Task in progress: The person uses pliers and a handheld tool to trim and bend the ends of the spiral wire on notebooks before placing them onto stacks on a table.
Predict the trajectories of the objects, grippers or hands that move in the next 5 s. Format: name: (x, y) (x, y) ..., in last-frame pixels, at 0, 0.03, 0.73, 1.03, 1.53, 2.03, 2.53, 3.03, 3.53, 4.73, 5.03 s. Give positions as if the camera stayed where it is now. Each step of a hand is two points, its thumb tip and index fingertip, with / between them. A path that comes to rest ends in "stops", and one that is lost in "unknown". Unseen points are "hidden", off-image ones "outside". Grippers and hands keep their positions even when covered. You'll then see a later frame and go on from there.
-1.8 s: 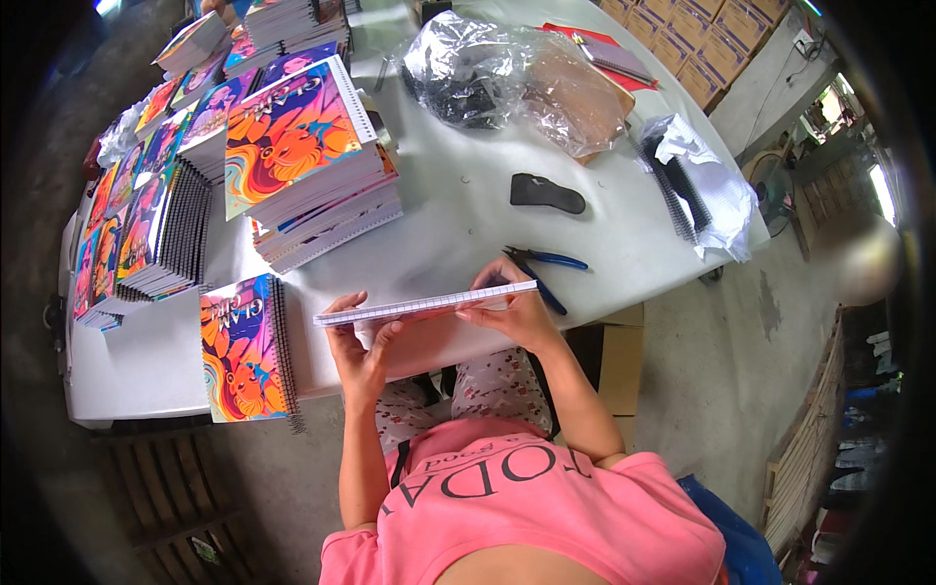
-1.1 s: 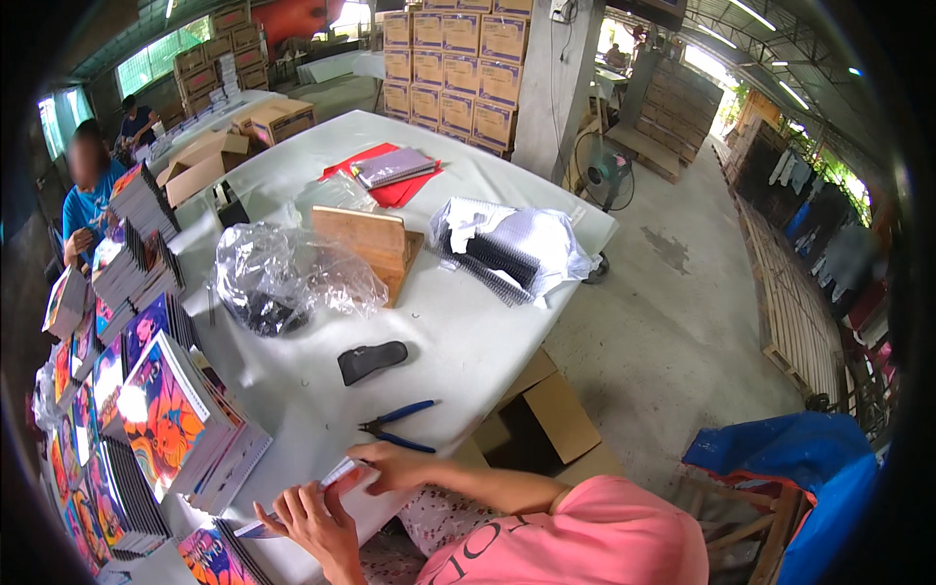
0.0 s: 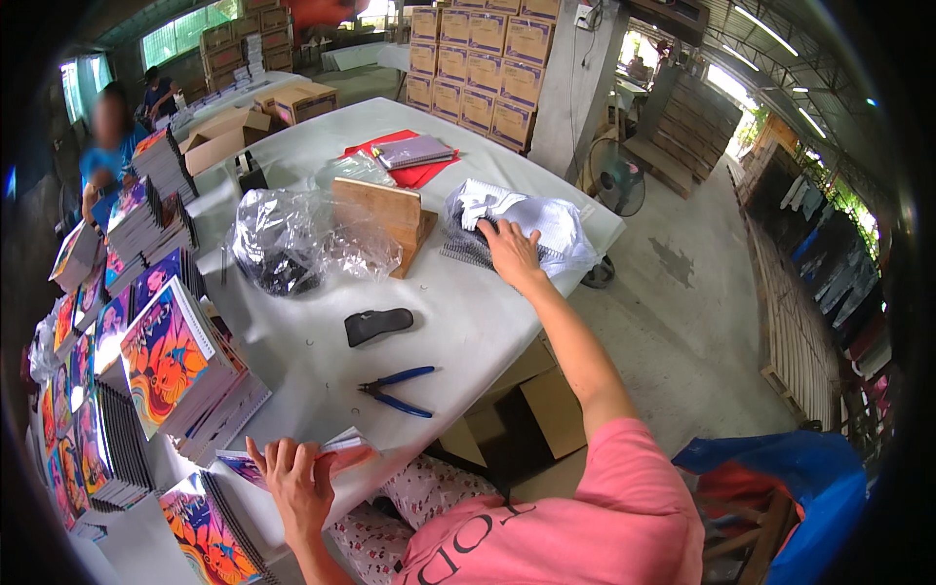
colorful Glam Girl notebook: (292, 459) (294, 459) (303, 464) (299, 469) (299, 465) (297, 471) (294, 475) (292, 474) (295, 470) (314, 467) (314, 468)
black handheld tool: (379, 325) (379, 325) (379, 325) (379, 325) (379, 325) (379, 325) (379, 325) (370, 360) (365, 432) (297, 434) (290, 448)
black spiral wire coil: hidden hidden (410, 392) (389, 415) (384, 420) (374, 430) (407, 421) (435, 429) (392, 447) (361, 454) (356, 453)
left hand: (327, 456)/(313, 452) (328, 456)/(313, 452) (364, 446)/(323, 443) (361, 446)/(323, 444) (360, 444)/(323, 440) (346, 447)/(309, 437) (352, 463)/(313, 459) (353, 460)/(309, 457) (353, 461)/(304, 464) (319, 468)/(262, 472) (317, 472)/(248, 468)
right hand: (490, 244)/(477, 223) (490, 247)/(476, 224) (395, 399)/(386, 393) (384, 416)/(373, 414) (387, 420)/(375, 424) (378, 443)/(362, 419) (374, 379)/(354, 372) (374, 386)/(350, 377) (371, 432)/(343, 436) (320, 426)/(290, 428) (305, 447)/(276, 446)

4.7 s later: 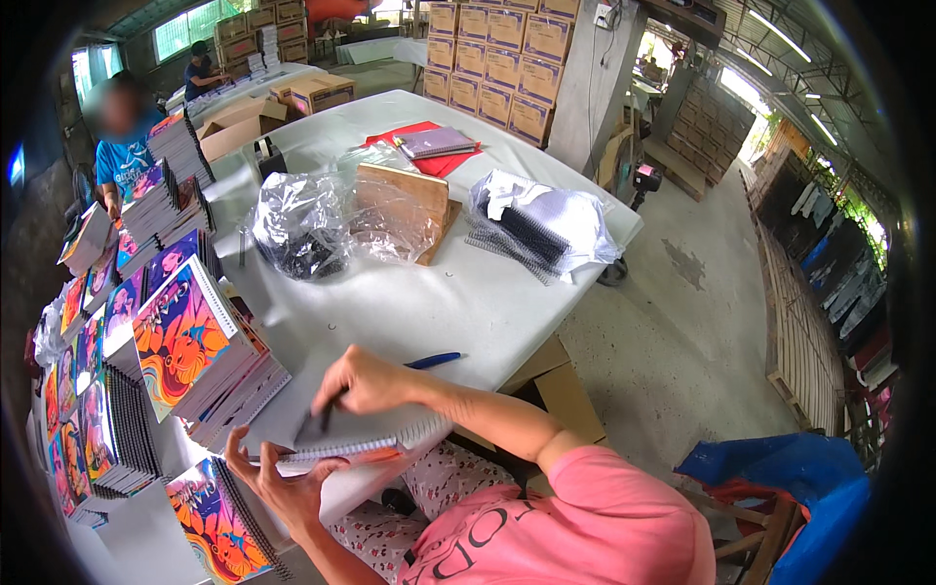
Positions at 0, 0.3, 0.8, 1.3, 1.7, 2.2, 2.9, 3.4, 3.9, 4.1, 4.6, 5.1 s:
colorful Glam Girl notebook: (333, 455) (335, 456) (337, 460) (345, 453) (348, 444) (326, 418) (334, 415) (361, 392) (385, 403) (387, 400) (386, 403) (377, 385)
blue-handled pliers: (431, 361) (431, 361) (431, 361) (431, 361) (431, 361) (431, 361) (422, 364) (485, 424) (463, 453) (462, 454) (460, 456) (466, 445)
black handheld tool: (319, 420) (312, 434) (282, 466) (275, 458) (425, 279) (447, 287) stops
black spiral wire coil: (383, 442) (378, 441) (358, 454) (357, 449) (352, 436) (318, 393) (329, 397) (376, 391) (420, 405) (422, 402) (426, 401) (388, 397)
left hand: (339, 457)/(279, 461) (337, 461)/(264, 456) (323, 476)/(242, 449) (305, 464)/(255, 448) (259, 453)/(268, 451) (256, 468)/(247, 450) (284, 458)/(271, 451) (362, 432)/(346, 429) (412, 440)/(398, 433) (411, 443)/(398, 432) (413, 447)/(405, 432) (348, 460)/(336, 449)
right hand: (343, 413)/(311, 414) (327, 434)/(296, 433) (308, 445)/(276, 450) (300, 434)/(271, 440) (446, 284)/(432, 277) (430, 413)/(423, 356) (429, 379)/(427, 344) (476, 444)/(460, 391) (468, 460)/(448, 430) unknown

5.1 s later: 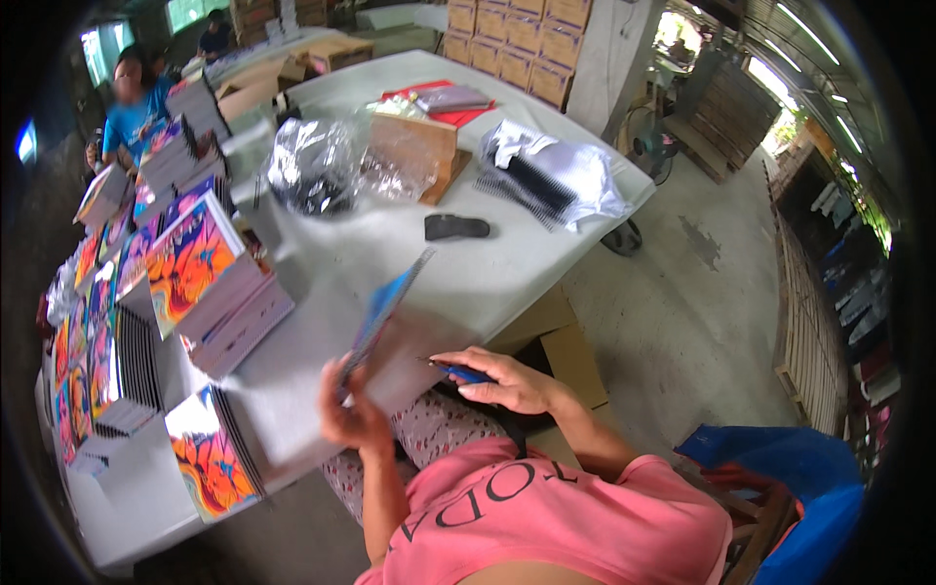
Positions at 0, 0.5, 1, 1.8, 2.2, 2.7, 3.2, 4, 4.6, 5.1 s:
colorful Glam Girl notebook: (380, 314) (321, 427) (263, 537) (217, 453) (209, 460) stops
colorful Glam Girl notebook: (192, 262) (192, 262) (192, 262) (192, 262) (192, 262) (189, 260) (214, 210) (199, 206) (210, 228) (189, 211)
blue-handled pliers: (461, 373) (458, 267) stops
black spiral wire coil: (388, 317) (308, 418) (218, 535) (182, 468) stops
left hand: (342, 380)/(331, 366) (256, 481)/(225, 483) outside (199, 503)/(193, 497) (200, 505)/(192, 503) (185, 314)/(163, 321) (192, 300)/(172, 300) (180, 283)/(148, 269) (189, 285)/(159, 280) (179, 265)/(179, 280)
right hand: (463, 389)/(438, 356) (424, 283)/(394, 273) (350, 414)/(247, 393) (213, 403)/(202, 375) (193, 408)/(167, 372) (217, 233)/(255, 229) (254, 200)/(259, 185) (233, 204)/(239, 186) (248, 204)/(244, 186) (247, 192)/(243, 170)

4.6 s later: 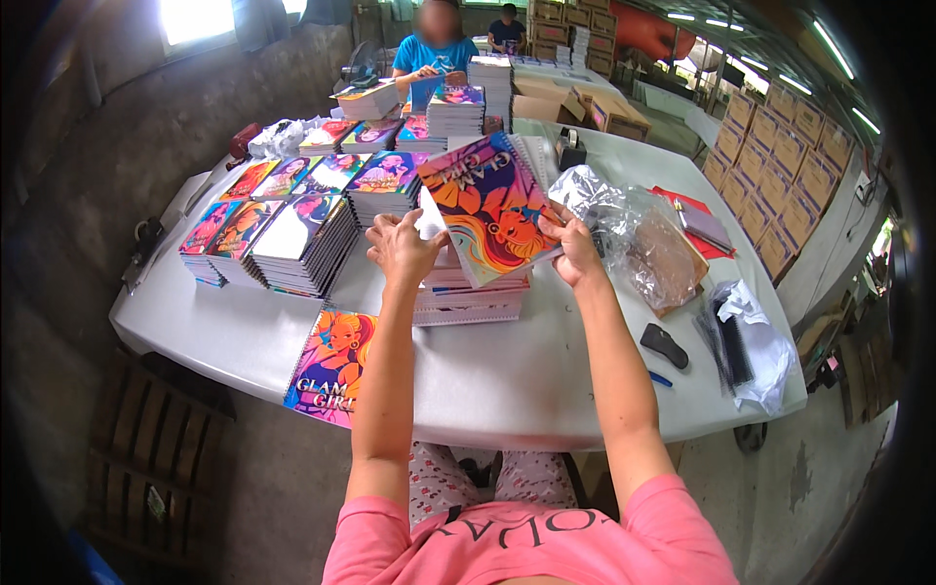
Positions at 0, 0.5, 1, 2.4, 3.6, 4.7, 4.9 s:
colorful Glam Girl notebook: (490, 208) (494, 185) (559, 232) (520, 380) stops
black spiral wire coil: hidden hidden hidden hidden (679, 337) (628, 382) (623, 391)
left hand: (440, 236)/(414, 210) (461, 220)/(449, 229) (448, 249)/(372, 199) (543, 390)/(538, 378) (569, 398)/(561, 375) (581, 393)/(562, 377) (586, 390)/(563, 378)
right hand: (538, 216)/(537, 197) (550, 210)/(551, 187) (618, 248)/(624, 215) (606, 387)/(615, 355) (670, 345)/(666, 317) (620, 380)/(612, 371) (618, 389)/(608, 383)

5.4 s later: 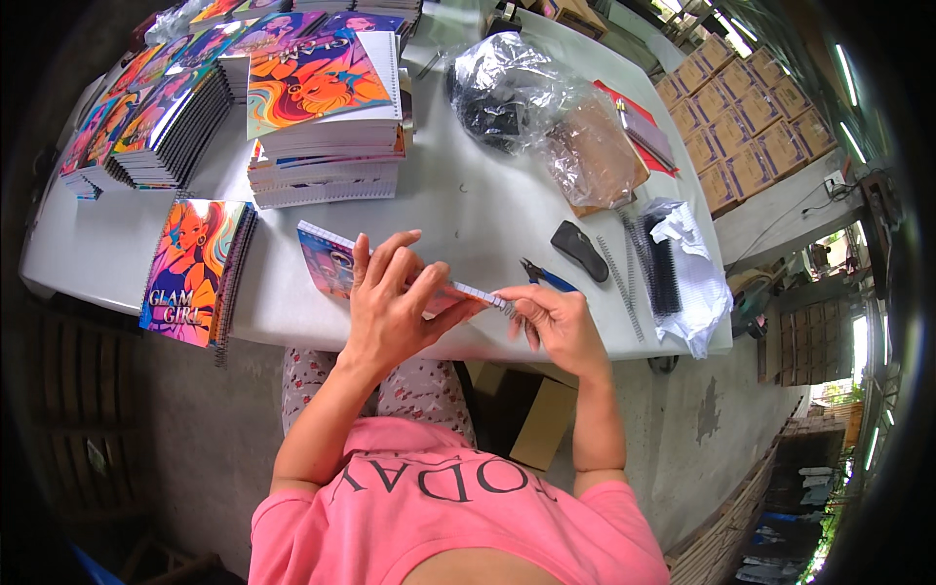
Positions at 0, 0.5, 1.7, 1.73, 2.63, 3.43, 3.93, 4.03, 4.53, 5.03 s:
colorful Glam Girl notebook: (395, 278) (394, 283) (411, 295) (412, 290) (421, 296) (432, 298) (401, 233) (397, 220) (398, 225) (387, 226)
blue-handled pliers: (546, 278) (546, 278) (546, 278) (546, 278) (546, 278) (546, 278) (546, 278) (548, 289) (533, 279) (411, 325)
black handheld tool: (579, 252) (586, 243) (440, 265) (431, 248) (435, 271) (374, 241) (528, 220) stops
black spiral wire coil: (519, 316) (522, 347) (498, 313) (472, 290) (438, 280) (442, 282) (417, 216) (414, 210) (417, 213) (419, 218)
left hand: (468, 300)/(445, 273) (460, 324)/(434, 299) (414, 290)/(358, 251) (414, 290)/(359, 251) (411, 282)/(339, 219) (407, 279)/(336, 220) (367, 249)/(360, 220) (378, 255)/(369, 221) (377, 262)/(365, 230) (371, 280)/(381, 241)
right hand: (516, 306)/(509, 281) (598, 260)/(594, 236) (476, 263)/(459, 250) (474, 258)/(458, 245) (445, 254)/(420, 229) (425, 252)/(398, 228) (528, 321)/(555, 283) (528, 321)/(559, 284) (525, 291)/(541, 260) (415, 339)/(407, 293)

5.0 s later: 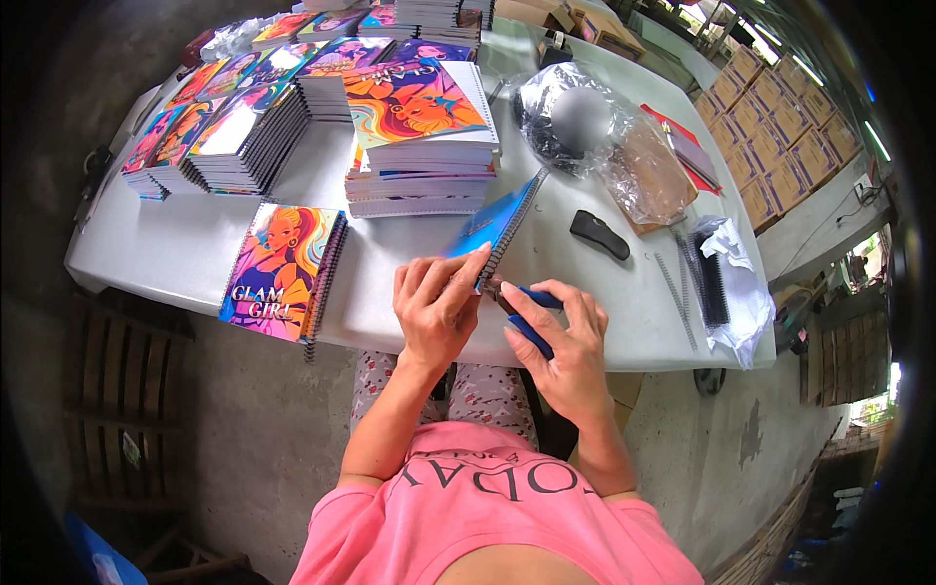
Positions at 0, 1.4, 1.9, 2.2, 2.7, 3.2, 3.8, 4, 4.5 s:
colorful Glam Girl notebook: (490, 234) (243, 318) (294, 271) (297, 263) (265, 263) stops
colorful Glam Girl notebook: (417, 102) (417, 102) (417, 102) (417, 102) (417, 102) (460, 96) (443, 77) (453, 53) (490, 44)
blue-handled pliers: (524, 312) (579, 308) (579, 308) (579, 308) (579, 308) (579, 308) (579, 308) hidden hidden
black spiral wire coil: (512, 230) (289, 239) (251, 258) (342, 295) (323, 247) hidden hidden hidden hidden
left hand: (469, 283)/(486, 247) (140, 415)/(98, 404) (257, 296)/(227, 289) (253, 282)/(239, 280) (313, 200)/(277, 178) (417, 113)/(405, 101) (380, 120)/(373, 99) (385, 97)/(370, 85) (397, 81)/(405, 93)
right hand: (512, 333)/(509, 291) (258, 251)/(259, 158) (335, 238)/(365, 194) (334, 237)/(367, 195) (505, 87)/(523, 116) (509, 116)/(504, 111) (495, 103)/(494, 84) (511, 97)/(511, 74) (530, 99)/(530, 79)

